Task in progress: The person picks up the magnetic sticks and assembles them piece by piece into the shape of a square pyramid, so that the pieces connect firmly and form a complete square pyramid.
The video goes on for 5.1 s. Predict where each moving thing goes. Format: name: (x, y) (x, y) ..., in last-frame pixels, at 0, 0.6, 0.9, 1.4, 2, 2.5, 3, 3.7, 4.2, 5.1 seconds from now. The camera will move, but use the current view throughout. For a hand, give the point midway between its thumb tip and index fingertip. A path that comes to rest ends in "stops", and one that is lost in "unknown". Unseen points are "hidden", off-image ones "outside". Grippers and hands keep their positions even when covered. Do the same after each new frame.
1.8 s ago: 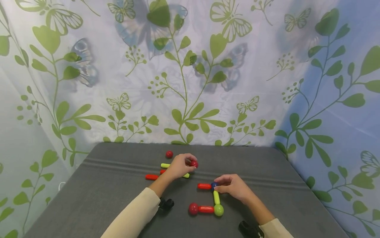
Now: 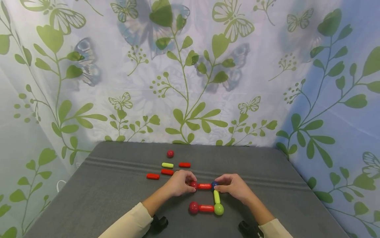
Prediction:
red magnetic stick: (153, 176) (153, 176) (153, 176) (153, 176) (153, 176) (154, 176) (160, 177) (181, 190) (190, 194) (194, 196)
left hand: (198, 188) (187, 183) (178, 181) (164, 177) (160, 178) (159, 178) (165, 180) (186, 188) (193, 193) (195, 195)

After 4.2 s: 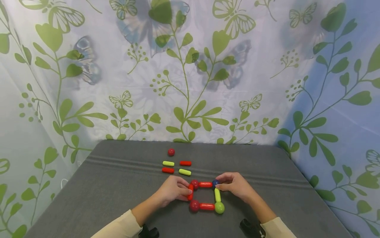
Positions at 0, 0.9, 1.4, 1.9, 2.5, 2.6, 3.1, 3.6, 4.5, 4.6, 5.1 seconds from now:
red magnetic ball: (195, 184) (195, 184) (195, 184) (195, 184) (195, 184) (195, 184) (195, 184) (197, 181) (200, 178) stops
red magnetic stick: (191, 192) (195, 194) (194, 194) (194, 194) (194, 194) (194, 194) (194, 194) (196, 191) (199, 188) stops
red magnetic stick: (168, 170) (168, 170) (168, 170) (168, 170) (168, 170) (168, 170) (169, 171) (170, 172) (176, 175) (179, 177) (190, 181)
left hand: (194, 192) (195, 193) (189, 184) (177, 171) (174, 168) (173, 169) (174, 171) (174, 173) (181, 178) (183, 178) (194, 182)
right hand: (219, 184) (219, 185) (220, 187) (221, 194) (221, 203) (220, 204) (220, 208) (222, 206) (224, 202) stops

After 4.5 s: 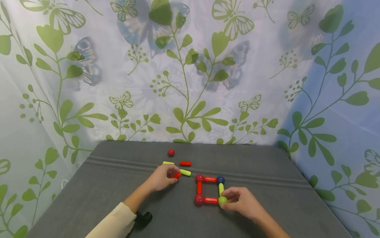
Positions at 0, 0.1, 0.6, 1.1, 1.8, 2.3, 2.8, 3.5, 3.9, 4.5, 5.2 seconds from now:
red magnetic ball: (200, 178) (200, 178) (200, 178) (200, 178) (200, 178) (196, 181) (193, 183) stops
red magnetic ball: (199, 200) (199, 200) (199, 200) (199, 200) (199, 200) (205, 202) (207, 204) stops
green magnetic ball: (223, 201) (223, 201) (222, 201) (222, 201) (223, 201) (225, 191) (223, 188) stops
blue magnetic ball: (221, 180) (221, 180) (221, 180) (221, 180) (221, 180) (213, 173) (207, 172) stops
red magnetic stick: (210, 179) (210, 179) (210, 179) (210, 179) (210, 179) (204, 177) (201, 178) stops
red magnetic stick: (211, 200) (211, 200) (211, 200) (211, 200) (211, 200) (216, 196) stops
green magnetic stick: (221, 189) (221, 189) (221, 189) (221, 189) (221, 189) (218, 182) (215, 180) stops
red magnetic stick: (176, 175) (179, 177) (190, 181) (199, 188) (200, 191) (207, 193) (209, 195) stops
left hand: (181, 178) (183, 179) (194, 182) (203, 189) (203, 191) (200, 183) (198, 187) (186, 171) (187, 171) (190, 174) (191, 175)
right hand: (224, 202) (224, 202) (224, 202) (224, 202) (224, 202) (227, 192) (225, 190) stops

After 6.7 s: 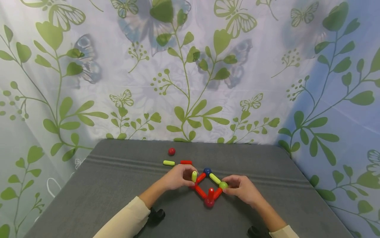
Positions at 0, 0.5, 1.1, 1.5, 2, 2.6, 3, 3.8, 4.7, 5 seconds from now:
red magnetic ball: (194, 185) (190, 186) (198, 199) (202, 201) stops
red magnetic ball: (209, 203) (211, 200) (219, 192) (218, 187) stops
green magnetic ball: (223, 186) (218, 180) (207, 172) (202, 171) stops
blue magnetic ball: (207, 171) (199, 171) (188, 178) (186, 181) stops
red magnetic stick: (201, 177) (196, 177) (192, 185) (193, 187) (194, 190) stops
red magnetic stick: (217, 193) (216, 186) (213, 182) (210, 179) stops
green magnetic stick: (215, 178) (209, 175) (198, 175) (195, 176) stops
red magnetic stick: (201, 192) (200, 192) (208, 194) (211, 193) stops
red magnetic stick: (211, 194) (212, 192) (220, 184) (220, 180) stops
green magnetic stick: (194, 177) (192, 179) (198, 191) (203, 192) stops
left hand: (198, 182) (195, 189) (199, 201) (202, 203) (197, 193) (185, 173) (179, 166) (175, 164) stops
right hand: (225, 187) (217, 200) (220, 192) (220, 187) stops

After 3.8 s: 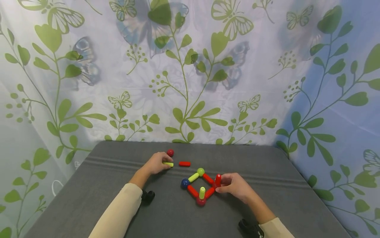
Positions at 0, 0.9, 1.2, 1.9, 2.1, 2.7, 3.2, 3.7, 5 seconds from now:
green magnetic ball: (201, 172) (201, 172) (201, 172) (201, 172) (201, 172) (201, 172) (201, 172) (201, 172) (192, 173)
blue magnetic ball: (185, 183) (185, 183) (185, 183) (185, 183) (185, 183) (185, 183) (185, 183) (185, 183) (185, 193)
green magnetic stick: (169, 164) (169, 165) (169, 165) (173, 168) (174, 169) (184, 172) (186, 174) (186, 176) (185, 184)
left hand: (173, 165) (174, 166) (174, 167) (175, 170) (178, 171) (187, 175) (190, 176) (190, 179) (188, 193)
right hand: (219, 187) (219, 188) (219, 188) (219, 187) (219, 187) (219, 187) (219, 187) (219, 187) (210, 199)

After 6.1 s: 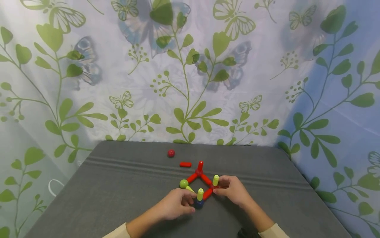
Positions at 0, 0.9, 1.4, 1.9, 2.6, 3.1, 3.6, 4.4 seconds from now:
left hand: (199, 206) (187, 171) (187, 164) (190, 164) (191, 165) (191, 166) stops

